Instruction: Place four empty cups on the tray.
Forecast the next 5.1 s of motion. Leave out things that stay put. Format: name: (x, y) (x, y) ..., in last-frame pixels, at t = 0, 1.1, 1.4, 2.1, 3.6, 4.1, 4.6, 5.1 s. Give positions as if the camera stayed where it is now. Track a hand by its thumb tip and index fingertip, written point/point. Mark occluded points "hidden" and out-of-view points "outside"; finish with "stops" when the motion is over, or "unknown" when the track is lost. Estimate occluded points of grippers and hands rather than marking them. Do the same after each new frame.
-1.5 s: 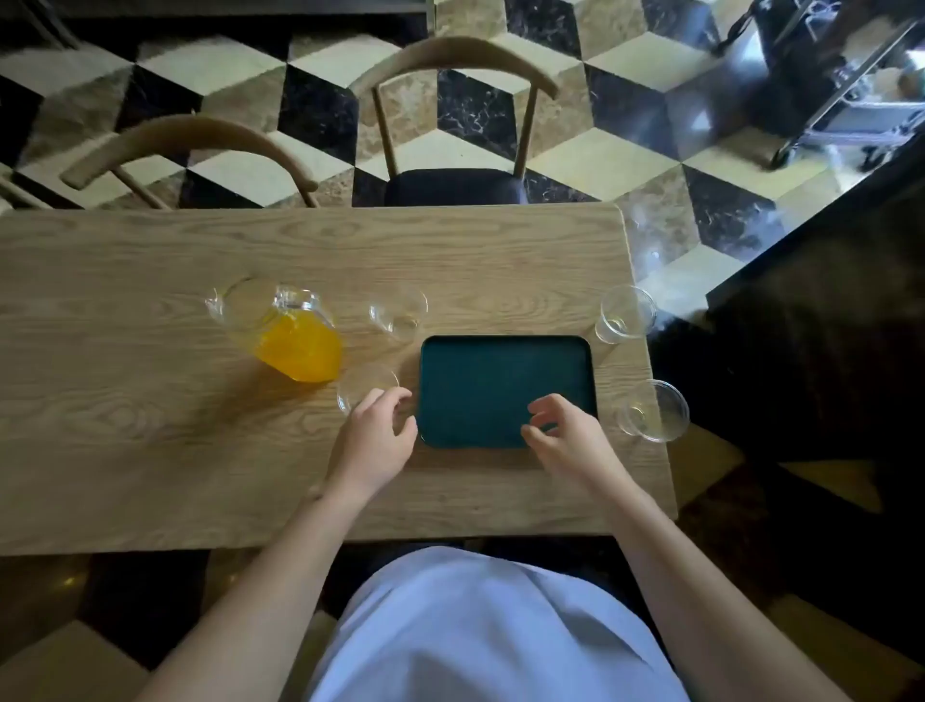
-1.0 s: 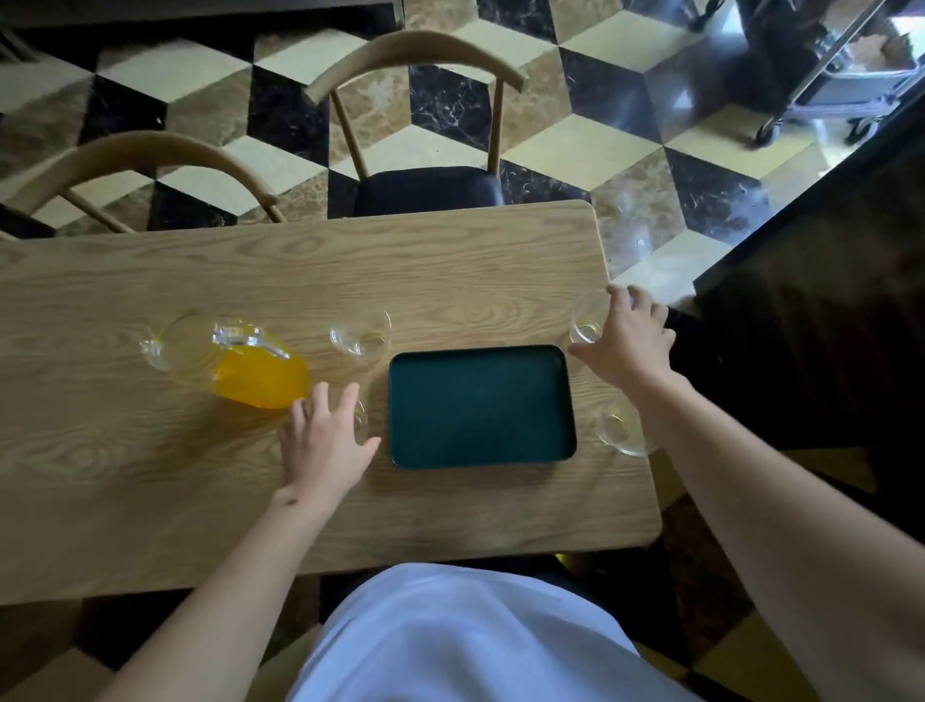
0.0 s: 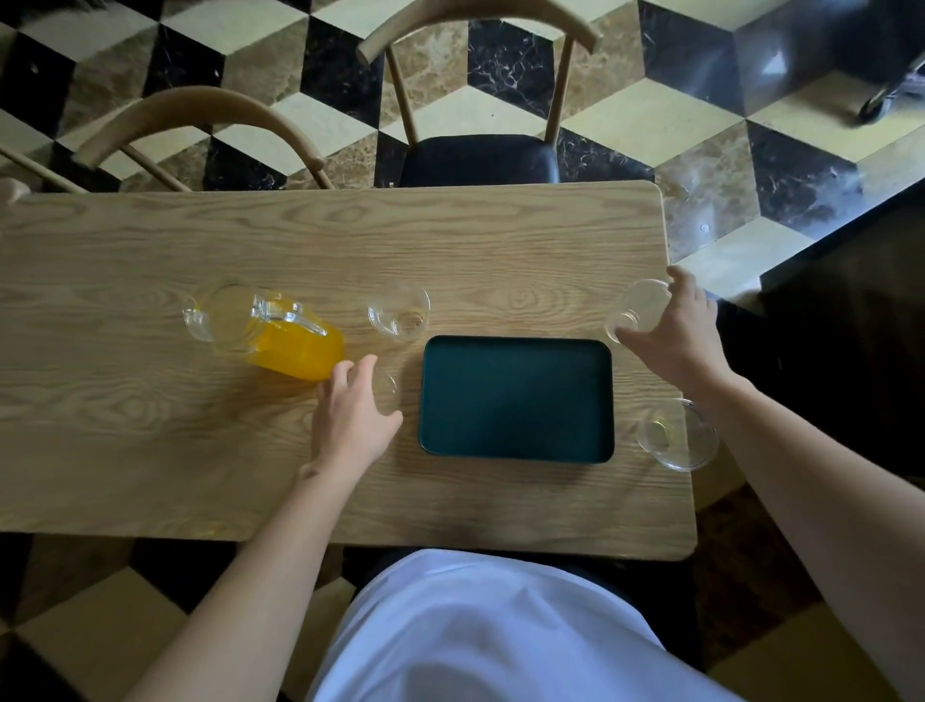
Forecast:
clear plastic cup: (374, 388) (479, 345) (483, 345) (472, 347) stops
clear plastic cup: (639, 311) (546, 349) stops
clear plastic cup: (400, 311) (400, 311) (400, 311) (404, 304) (455, 420) (469, 419) (484, 420) (482, 421)
clear plastic cup: (675, 434) (675, 434) (675, 434) (672, 429) (561, 439) (547, 428) stops
left hand: (398, 411)/(369, 357) (492, 373)/(483, 295) (499, 375)/(486, 297) (430, 319)/(405, 271) (484, 453)/(439, 366) (499, 451)/(450, 378) (514, 450)/(471, 386) (507, 456)/(468, 394)
right hand: (617, 330)/(671, 270) (538, 382)/(553, 305) (534, 379)/(554, 299) (628, 429)/(691, 370) (545, 466)/(586, 377) (522, 455)/(564, 368) stops

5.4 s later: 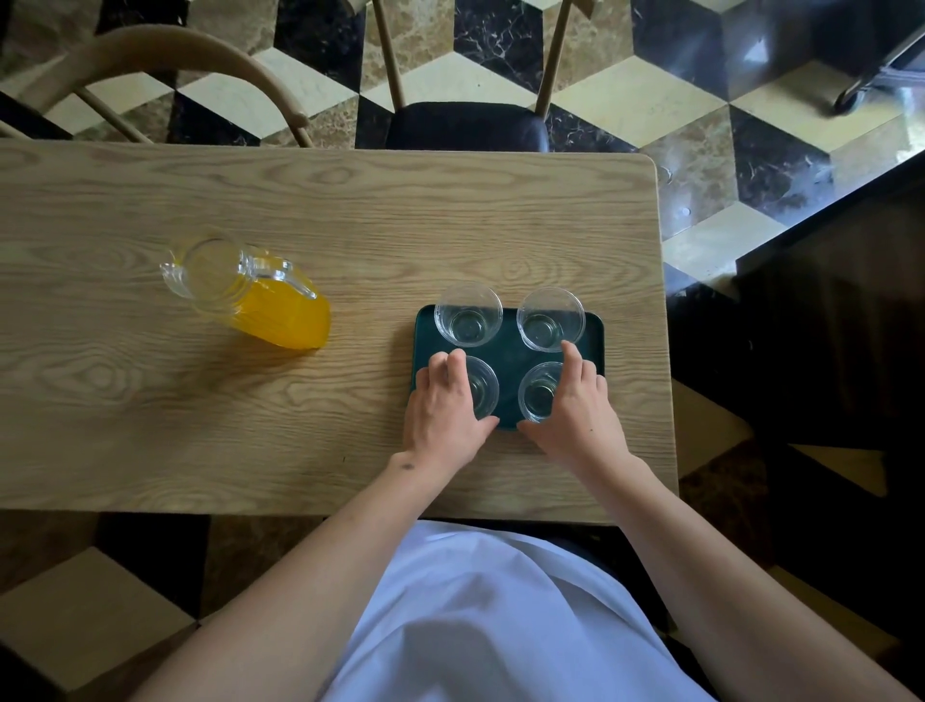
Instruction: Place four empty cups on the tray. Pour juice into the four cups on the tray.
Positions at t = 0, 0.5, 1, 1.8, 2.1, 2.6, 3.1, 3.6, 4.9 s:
ribbed glass juice pitcher: (253, 294) (253, 294) (253, 294) (242, 293) (219, 296) (259, 286) (518, 368) (678, 471) (638, 503)
left hand: (496, 420)/(459, 356) (478, 387)/(425, 346) (209, 334)/(205, 327) (184, 325)/(235, 305) (187, 317)/(216, 301) (158, 313)/(248, 277) (402, 371)/(480, 319) (568, 425)/(618, 421) (530, 446)/(609, 479)
right hand: (520, 422)/(567, 341) (520, 406)/(585, 335) (385, 335)/(392, 305) (251, 289)/(277, 292) (231, 298)/(245, 303) (300, 308)/(321, 322) (623, 384)/(642, 451) (764, 478)/(758, 528) (604, 405)/(619, 445)

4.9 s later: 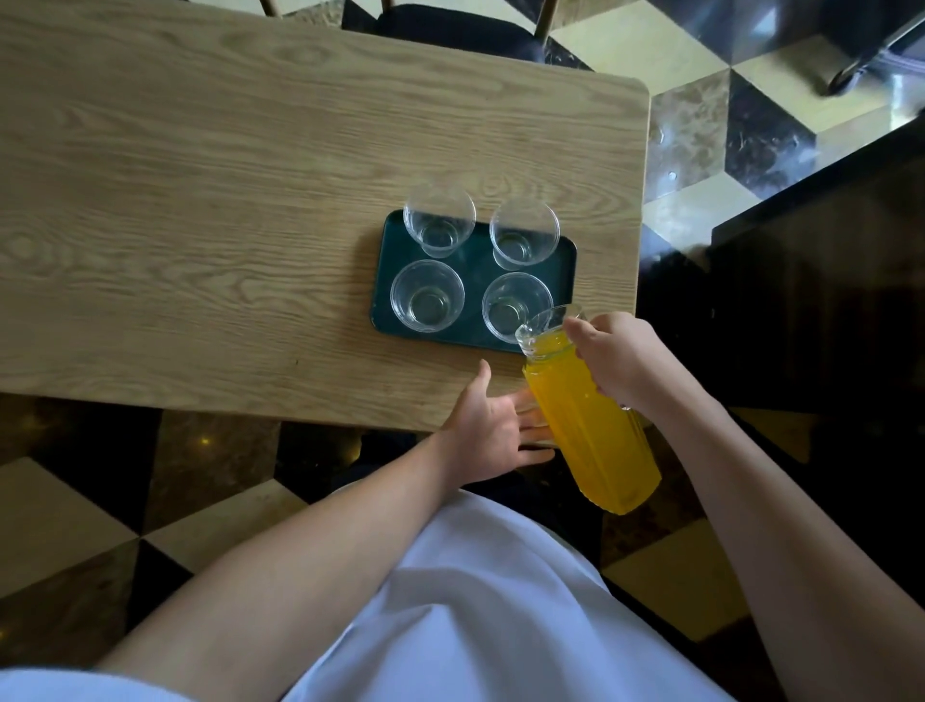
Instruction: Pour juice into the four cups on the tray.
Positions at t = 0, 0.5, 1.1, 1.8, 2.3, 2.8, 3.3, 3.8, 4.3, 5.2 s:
ribbed glass juice pitcher: (588, 412) (588, 411) (590, 411) (593, 409) (594, 411) (593, 410) (588, 414) (573, 412) (597, 375) (601, 320)
left hand: (490, 357)/(563, 395) (488, 353)/(562, 389) (485, 354)/(556, 391) (507, 382)/(556, 393) (513, 378)/(561, 393) (512, 390)/(559, 396) (510, 391)/(557, 397) (500, 377)/(545, 383) (525, 359)/(561, 355) (526, 312)/(552, 312)
right hand: (568, 309)/(577, 353) (561, 310)/(575, 352) (557, 307)/(567, 340) (557, 304)/(567, 336) (557, 306)/(566, 335) (554, 305)/(558, 334) (560, 321)/(562, 334) (558, 305)/(567, 346) (582, 269)/(593, 305) (569, 205)/(586, 234)

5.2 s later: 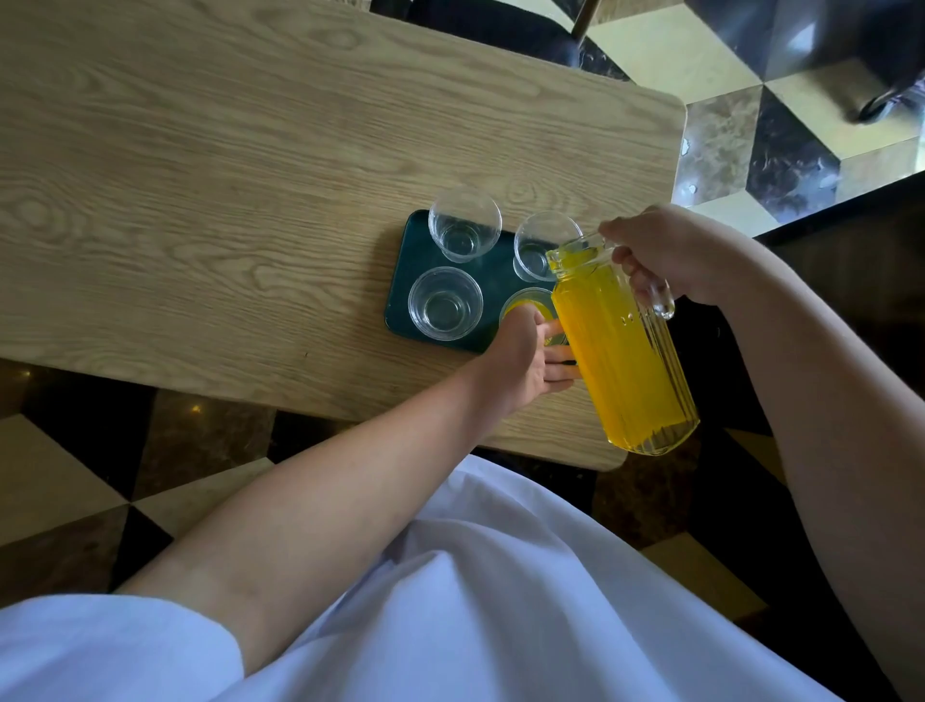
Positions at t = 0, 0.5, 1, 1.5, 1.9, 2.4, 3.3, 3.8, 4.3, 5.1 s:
ribbed glass juice pitcher: (620, 349) (623, 351) (625, 349) (625, 356) (625, 355) (626, 354) (616, 330) (618, 302) (581, 268) (569, 289)
left hand: (544, 331)/(568, 331) (544, 336)/(570, 336) (544, 338)/(565, 336) (546, 345)/(565, 341) (546, 343)/(565, 340) (545, 341)/(564, 340) (548, 328)/(567, 317) (545, 305)/(568, 288) (512, 286)/(533, 266) (499, 302)/(524, 289)
right hand: (600, 229)/(615, 262) (598, 233)/(614, 265) (599, 232)/(609, 259) (597, 238)/(606, 264) (597, 236)/(608, 265) (598, 235)/(611, 266) (629, 231)/(641, 263) (651, 211)/(674, 259) (572, 167)/(593, 212) (522, 189)/(537, 209)

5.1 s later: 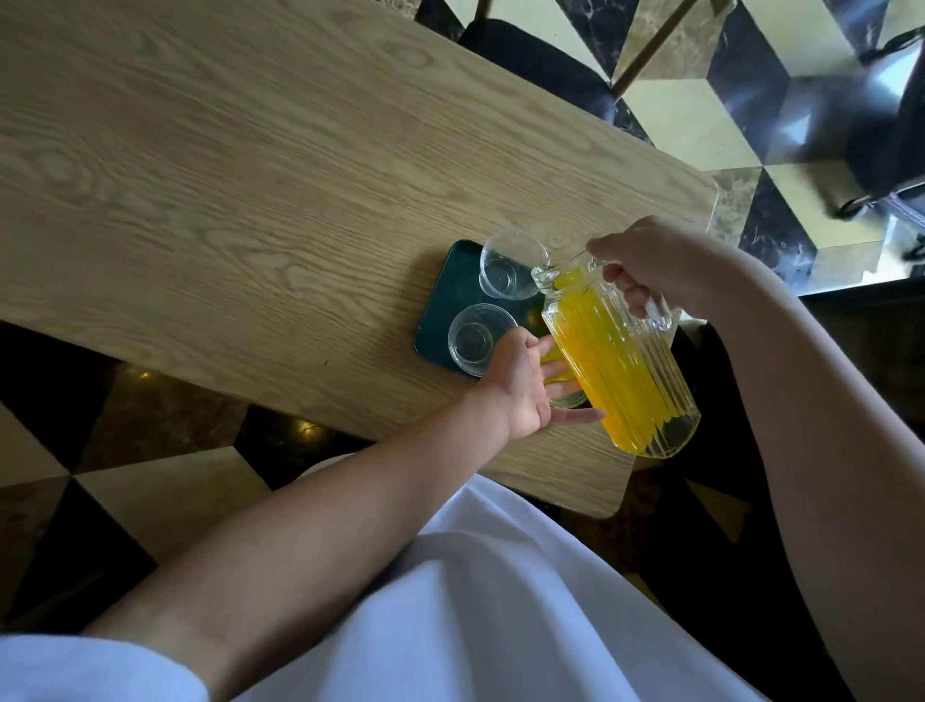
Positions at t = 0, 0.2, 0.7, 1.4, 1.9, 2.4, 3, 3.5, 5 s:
ribbed glass juice pitcher: (616, 353) (611, 351) (606, 353) (600, 347) (598, 347) (600, 347) (599, 348) (603, 355) (591, 356)
left hand: (544, 351)/(561, 339) (539, 351)/(561, 339) (535, 350)/(552, 342) (528, 347)/(550, 340) (527, 346)/(548, 340) (527, 346)/(551, 340) (526, 346)/(547, 342) (526, 353)/(551, 348) (518, 351)/(537, 345)
right hand: (591, 254)/(607, 278) (581, 253)/(597, 277) (572, 253)/(587, 279) (558, 248)/(575, 272) (553, 251)/(570, 273) (554, 247)/(569, 269) (549, 247)/(565, 270) (554, 253)/(568, 274) (570, 248)/(581, 271)

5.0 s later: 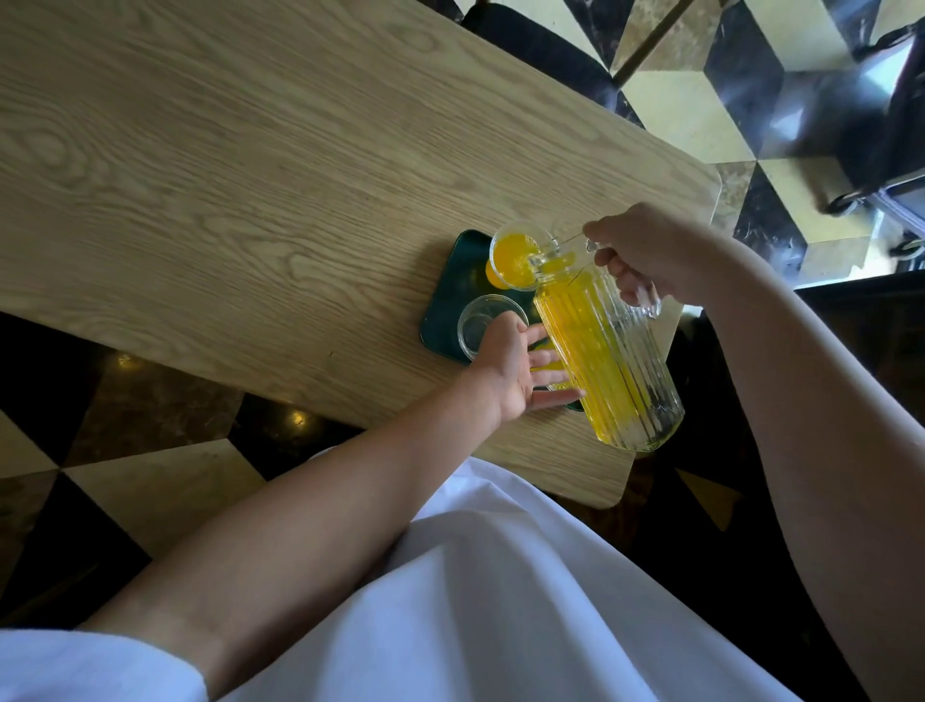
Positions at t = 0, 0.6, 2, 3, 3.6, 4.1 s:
ribbed glass juice pitcher: (604, 347) (606, 349) (566, 440) (576, 440) (588, 437) (597, 428)
left hand: (530, 342)/(546, 337) (529, 331)/(562, 328) (489, 420)/(509, 417) (494, 430)/(514, 420) (498, 428)/(528, 421) (498, 423)/(530, 415)
right hand: (586, 238)/(597, 261) (622, 233)/(628, 269) (542, 331)/(549, 360) (529, 323)/(541, 354) (536, 314)/(550, 349) (527, 304)/(547, 336)

